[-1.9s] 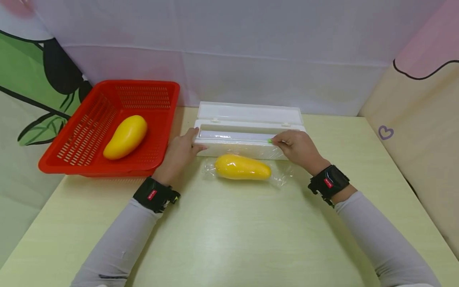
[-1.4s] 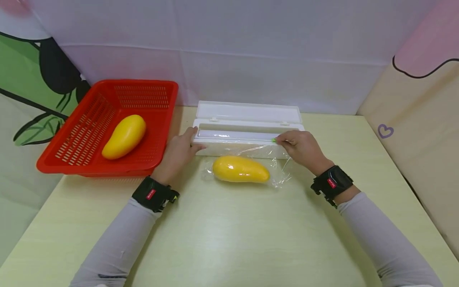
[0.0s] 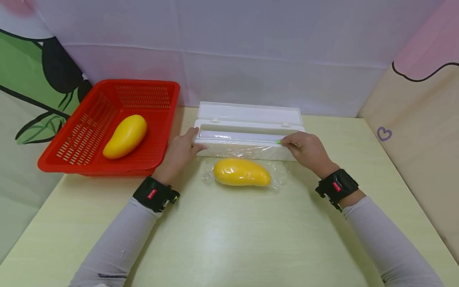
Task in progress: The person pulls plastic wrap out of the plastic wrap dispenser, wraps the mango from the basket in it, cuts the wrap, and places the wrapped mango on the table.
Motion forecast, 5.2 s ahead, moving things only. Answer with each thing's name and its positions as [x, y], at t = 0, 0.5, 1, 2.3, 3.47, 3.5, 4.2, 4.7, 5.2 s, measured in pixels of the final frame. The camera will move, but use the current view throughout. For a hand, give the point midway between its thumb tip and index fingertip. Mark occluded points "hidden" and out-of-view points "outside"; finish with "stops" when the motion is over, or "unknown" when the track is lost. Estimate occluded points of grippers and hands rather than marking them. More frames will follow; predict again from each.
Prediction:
green slide cutter: [280, 142] [281, 142] [284, 142] [292, 143] [297, 143] [297, 143] [298, 144] [297, 143] hidden
right hand: [276, 144] [278, 144] [281, 144] [290, 145] [294, 145] stops

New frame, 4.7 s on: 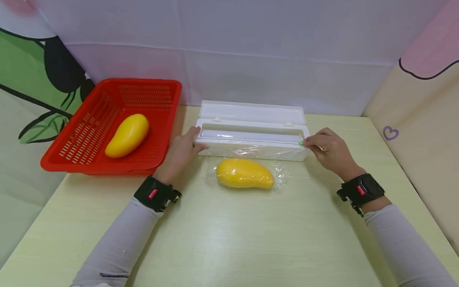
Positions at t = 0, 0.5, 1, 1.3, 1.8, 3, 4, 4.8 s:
yellow mango: [245, 174] [245, 174] [245, 174] [245, 174] [245, 174] [246, 178] [249, 166] [260, 163]
green slide cutter: [301, 143] hidden hidden hidden [312, 146] stops
clear plastic wrap sheet: [247, 170] [247, 170] [247, 170] [247, 170] [247, 170] [247, 173] [249, 164] [259, 162]
left hand: [198, 138] [198, 138] [200, 138] [199, 138] [198, 139] [232, 170] [236, 156] [238, 153]
right hand: [299, 144] [297, 145] [303, 147] [303, 146] [298, 143] [263, 159] [260, 149] [276, 140]

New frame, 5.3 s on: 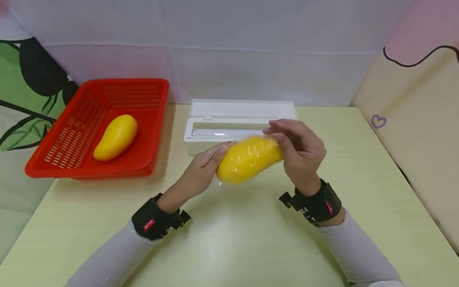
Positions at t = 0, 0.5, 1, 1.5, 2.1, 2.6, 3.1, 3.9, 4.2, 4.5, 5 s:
yellow mango: [249, 159] [244, 155] [239, 160] [246, 157] [238, 157] [234, 159] [234, 161] [232, 166] [235, 162] [239, 159] [242, 161]
clear plastic wrap sheet: [247, 158] [242, 155] [237, 161] [243, 158] [236, 157] [234, 159] [234, 161] [232, 166] [235, 163] [238, 159] [242, 161]
left hand: [225, 147] [220, 143] [209, 148] [226, 165] [222, 160] [206, 149] [200, 146] [204, 144] [200, 136] [218, 154] [225, 163]
right hand: [268, 131] [249, 138] [255, 134] [264, 127] [245, 137] [244, 143] [246, 143] [240, 148] [248, 144] [251, 140] [246, 144]

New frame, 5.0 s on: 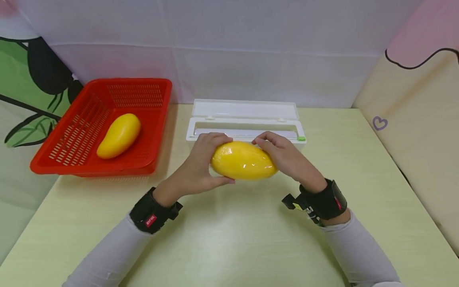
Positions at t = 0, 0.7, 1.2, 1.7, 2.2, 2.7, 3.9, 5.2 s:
yellow mango: [244, 160] [244, 175] [246, 185] [246, 187] [246, 187] [247, 187] [295, 165] [329, 158]
clear plastic wrap sheet: [244, 160] [244, 175] [246, 185] [246, 187] [246, 187] [247, 187] [293, 165] [326, 158]
left hand: [227, 162] [226, 176] [228, 186] [229, 190] [229, 190] [231, 188] [211, 137] [198, 136]
right hand: [248, 143] [253, 175] [254, 183] [255, 185] [255, 185] [251, 186] [290, 165] [319, 147]

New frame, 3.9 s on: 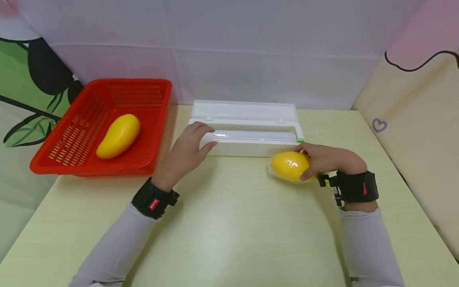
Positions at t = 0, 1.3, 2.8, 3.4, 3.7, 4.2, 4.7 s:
yellow mango: [294, 167] [328, 160] stops
clear plastic wrap sheet: [292, 167] [325, 159] [330, 159] stops
left hand: [210, 138] [198, 137] [194, 134] [192, 131] [192, 129] [191, 127] [190, 125]
right hand: [289, 167] [318, 149] [281, 135] [283, 132] [283, 131] [284, 128] [286, 125]

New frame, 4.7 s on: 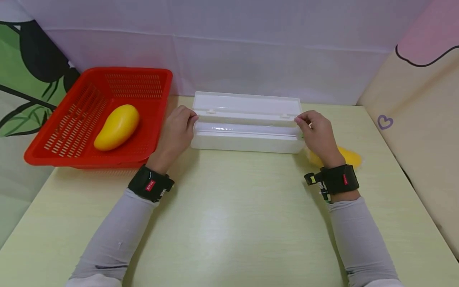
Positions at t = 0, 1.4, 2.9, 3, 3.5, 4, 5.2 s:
left hand: [191, 119] [188, 111] [185, 107] [185, 107] [184, 106] [182, 104] [178, 100]
right hand: [290, 121] [296, 112] [301, 108] [301, 108] [302, 107] [304, 105] [310, 101]

